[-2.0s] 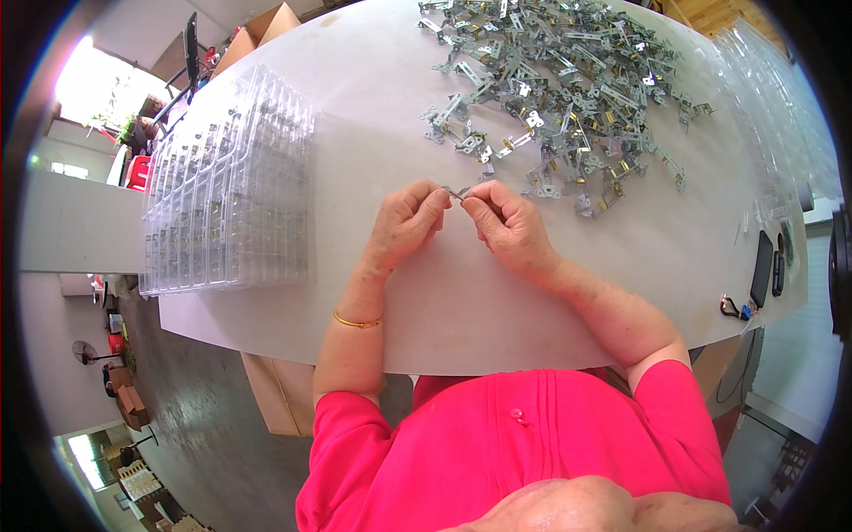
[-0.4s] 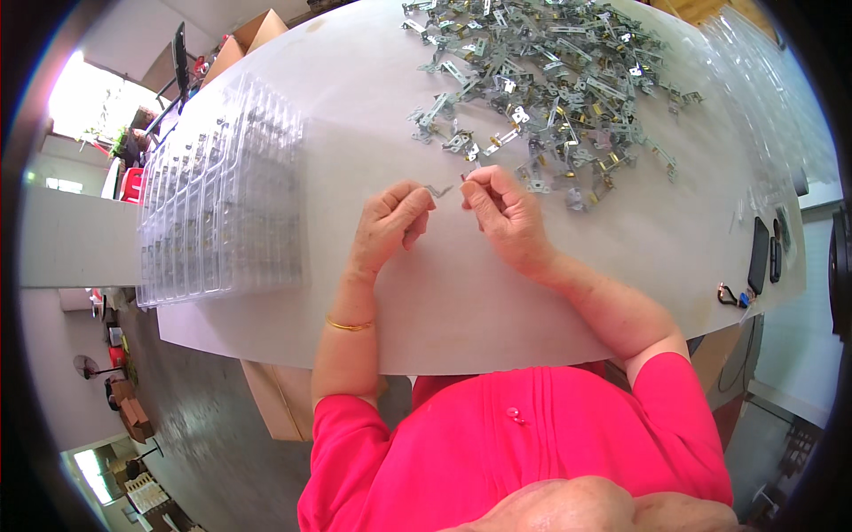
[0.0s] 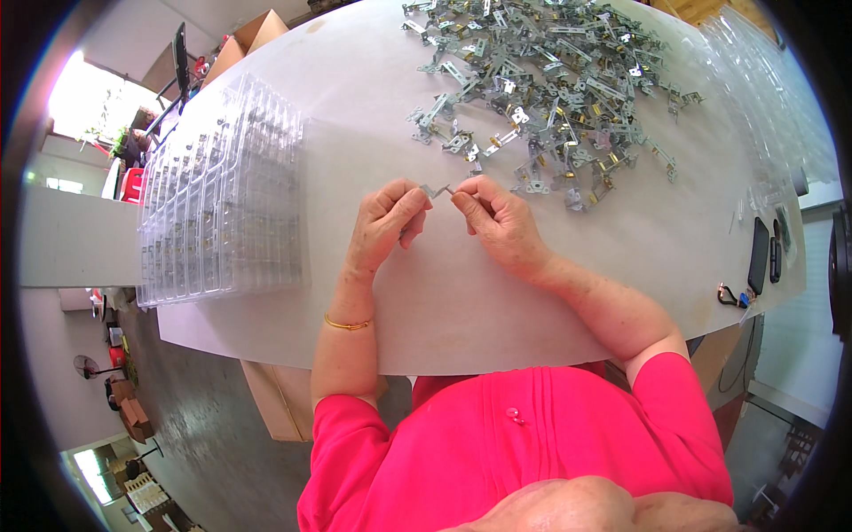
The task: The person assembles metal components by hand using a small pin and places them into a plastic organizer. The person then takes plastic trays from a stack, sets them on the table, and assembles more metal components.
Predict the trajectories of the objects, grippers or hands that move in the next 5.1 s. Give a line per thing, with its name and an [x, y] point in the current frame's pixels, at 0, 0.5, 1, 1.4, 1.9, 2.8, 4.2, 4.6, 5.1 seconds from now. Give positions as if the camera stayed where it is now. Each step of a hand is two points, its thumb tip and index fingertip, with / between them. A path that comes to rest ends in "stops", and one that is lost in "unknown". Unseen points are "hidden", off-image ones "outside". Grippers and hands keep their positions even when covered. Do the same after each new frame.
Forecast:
small metal pin: [451, 192] [445, 194] [454, 184] [462, 172] [447, 189] [456, 181] [455, 191] [445, 195] [445, 198]
silver metal bracket: [433, 192] [448, 213] [436, 206] [447, 201] [435, 182] [432, 178] [335, 120] [207, 114] [229, 115]
left hand: [420, 190]/[426, 211] [441, 217]/[434, 220] [445, 215]/[432, 211] [441, 215]/[449, 187] [437, 208]/[438, 170] [428, 204]/[429, 172] [327, 156]/[324, 153] [207, 116]/[201, 132] [234, 117]/[224, 132]
right hand: [458, 200]/[459, 203] [462, 196]/[449, 199] [462, 192]/[457, 191] [471, 180]/[465, 182] [463, 197]/[459, 192] [467, 195]/[468, 192] [462, 197]/[463, 199] [454, 202]/[456, 203] [454, 203]/[456, 204]

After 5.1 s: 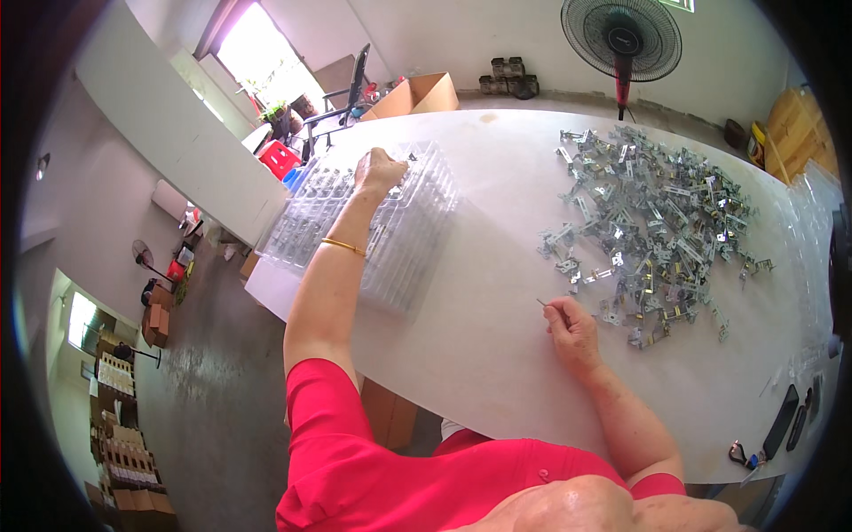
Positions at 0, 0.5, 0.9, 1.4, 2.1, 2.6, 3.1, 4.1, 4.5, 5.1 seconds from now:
small metal pin: [542, 303] [540, 306] [542, 301] [546, 301] [560, 300] [562, 302] [571, 307] [568, 309] [573, 297] hidden
stack of filled clear plastic trays: [370, 223] [370, 223] [370, 223] [370, 223] [357, 225] [336, 218] [312, 215] [302, 212] stops
left hand: [408, 165]/[394, 172] [405, 173]/[393, 170] [479, 237]/[464, 218] [459, 231]/[453, 219] [459, 224]/[448, 205] [409, 211]/[406, 198] [361, 206]/[369, 198] [354, 208]/[359, 204] [470, 244]/[478, 245] [547, 297]/[557, 294]
right hand: [547, 310]/[548, 311] [545, 313]/[548, 315] [547, 309]/[547, 312] [550, 310]/[550, 311] [564, 305]/[563, 309] [565, 308]/[564, 312] [574, 312]/[573, 316] [572, 314]/[573, 318] [573, 306]/[569, 309] [554, 305]/[543, 311]

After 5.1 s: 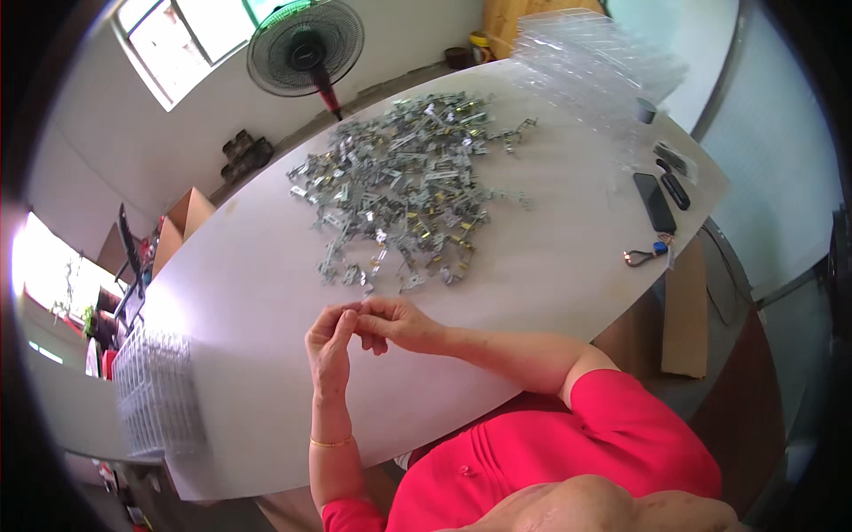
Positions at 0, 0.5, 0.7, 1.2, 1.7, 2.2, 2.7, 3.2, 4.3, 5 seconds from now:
empty clear plastic tray: [599, 51] [599, 51] [599, 51] [593, 39] [580, 33] [561, 9] [348, 54] [267, 247] [254, 251] [258, 247]
empty clear plastic tray: hidden hidden hidden hidden [583, 39] [564, 14] [365, 58] [300, 230] [277, 239] [274, 244]
left hand: [348, 313]/[356, 304] [381, 312]/[386, 324] [445, 320]/[444, 335] [453, 326]/[454, 339] [453, 326]/[455, 339] [451, 320]/[459, 329] [403, 236]/[419, 239] [355, 254]/[379, 258] [374, 261]/[397, 272] [340, 265]/[345, 274]
right hand: [360, 314]/[358, 326] [411, 265]/[414, 263] [488, 148]/[492, 148] [623, 67]/[630, 62] [614, 58]/[624, 58] [609, 36]/[625, 38] [535, 82]/[558, 64] [442, 236]/[457, 207] [386, 225]/[396, 226] [377, 231]/[378, 228]

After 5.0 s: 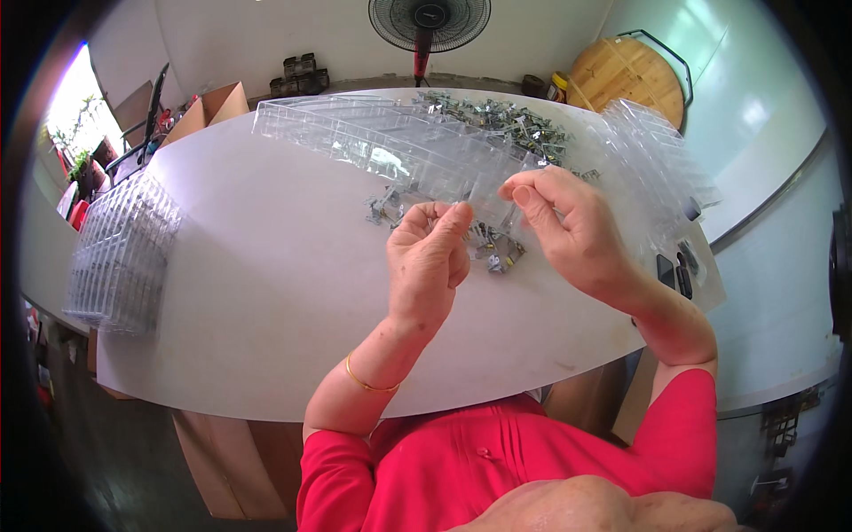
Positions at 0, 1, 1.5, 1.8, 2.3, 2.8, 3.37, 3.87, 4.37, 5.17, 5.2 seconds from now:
empty clear plastic tray: [403, 140] [431, 96] [542, 9] [452, 45] [228, 233] [237, 250] [244, 254] stops
empty clear plastic tray: [403, 149] [418, 196] [421, 200] [422, 198] [431, 196] [427, 207] [432, 200] [465, 190] [584, 90] [677, 138] [677, 140]
left hand: [457, 202]/[451, 213] [443, 244]/[440, 260] [429, 273]/[429, 280] [450, 275]/[448, 284] [469, 287]/[463, 304] [484, 307]/[477, 324] [473, 299]/[475, 306] [478, 314]/[473, 321] [482, 313]/[480, 322] [444, 312]/[447, 316] [442, 312]/[446, 316]
right hand: [523, 189]/[514, 189] [548, 103]/[551, 111] [637, 76]/[640, 78] [594, 125]/[609, 125] [283, 302]/[284, 288] [273, 326]/[266, 312] [397, 288]/[388, 264] [444, 280]/[434, 265] [597, 133]/[591, 123] [670, 142]/[672, 141] [670, 144]/[672, 144]

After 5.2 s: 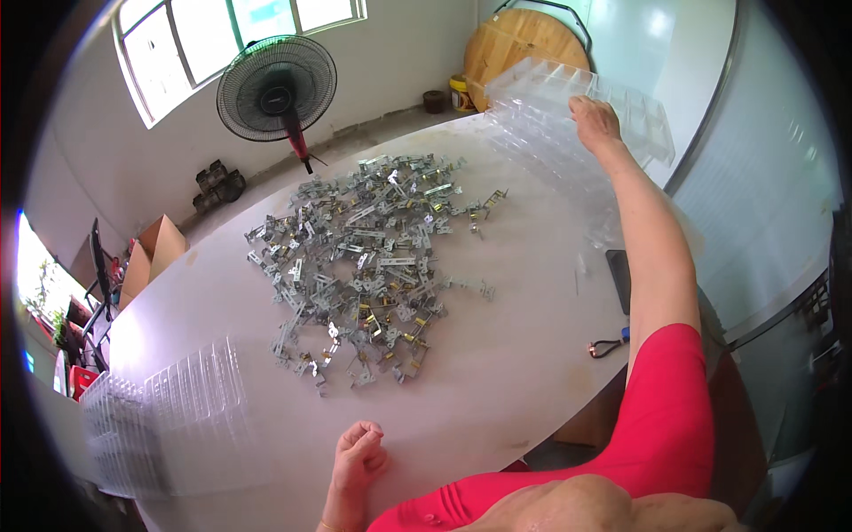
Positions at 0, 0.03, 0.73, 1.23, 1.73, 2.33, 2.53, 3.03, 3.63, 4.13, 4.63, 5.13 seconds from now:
small metal pin: hidden hidden hidden hidden [355, 450] [348, 432] [347, 430] [351, 415] [383, 335] [430, 277] [397, 302] [381, 324]
empty clear plastic tray: [580, 104] [581, 107] [538, 126] hidden hidden hidden hidden hidden hidden hidden hidden hidden
left hand: [373, 430]/[378, 433] [372, 431]/[377, 433] [363, 415]/[388, 417] [319, 441]/[358, 449] [287, 458]/[277, 457] [283, 469]/[270, 468] [285, 466]/[273, 467] [286, 458]/[269, 454] [355, 405]/[350, 405] [362, 387]/[354, 377] [366, 381]/[366, 372] [368, 397]/[361, 393]
right hand: [574, 113]/[575, 112] [575, 115]/[577, 114] [503, 165]/[496, 155] [362, 452]/[342, 449] [364, 442]/[358, 441] [359, 429]/[359, 430] [359, 428]/[360, 429] [359, 416]/[358, 415] [393, 334]/[388, 338] [437, 286]/[430, 290] [407, 309]/[403, 315] [395, 328]/[391, 333]

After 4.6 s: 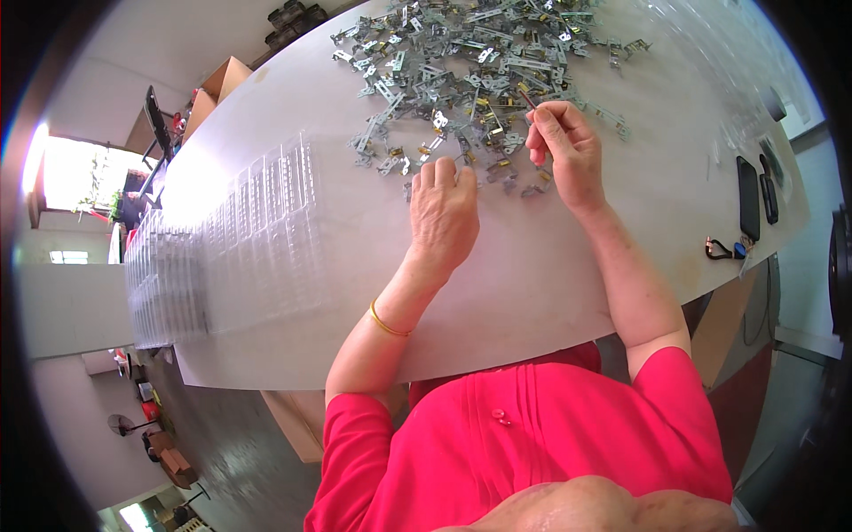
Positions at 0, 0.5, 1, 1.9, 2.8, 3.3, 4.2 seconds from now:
small metal pin: [527, 100] [502, 121] [496, 134] [507, 117] [426, 247] [457, 231] [456, 192]
silver metal bracket: [459, 191] [457, 198] [447, 176] [446, 205] [409, 249] [428, 245] [436, 227]
left hand: [463, 193]/[465, 182] [464, 210]/[456, 204] [436, 178]/[431, 180] [412, 186]/[422, 198] [375, 249]/[379, 259] [416, 261]/[419, 232] [432, 202]/[447, 216]
right hand: [539, 111]/[531, 118] [519, 129]/[512, 134] [506, 145]/[504, 148] [519, 132]/[512, 132] [448, 243]/[449, 237] [476, 227]/[480, 223] [475, 197]/[478, 198]

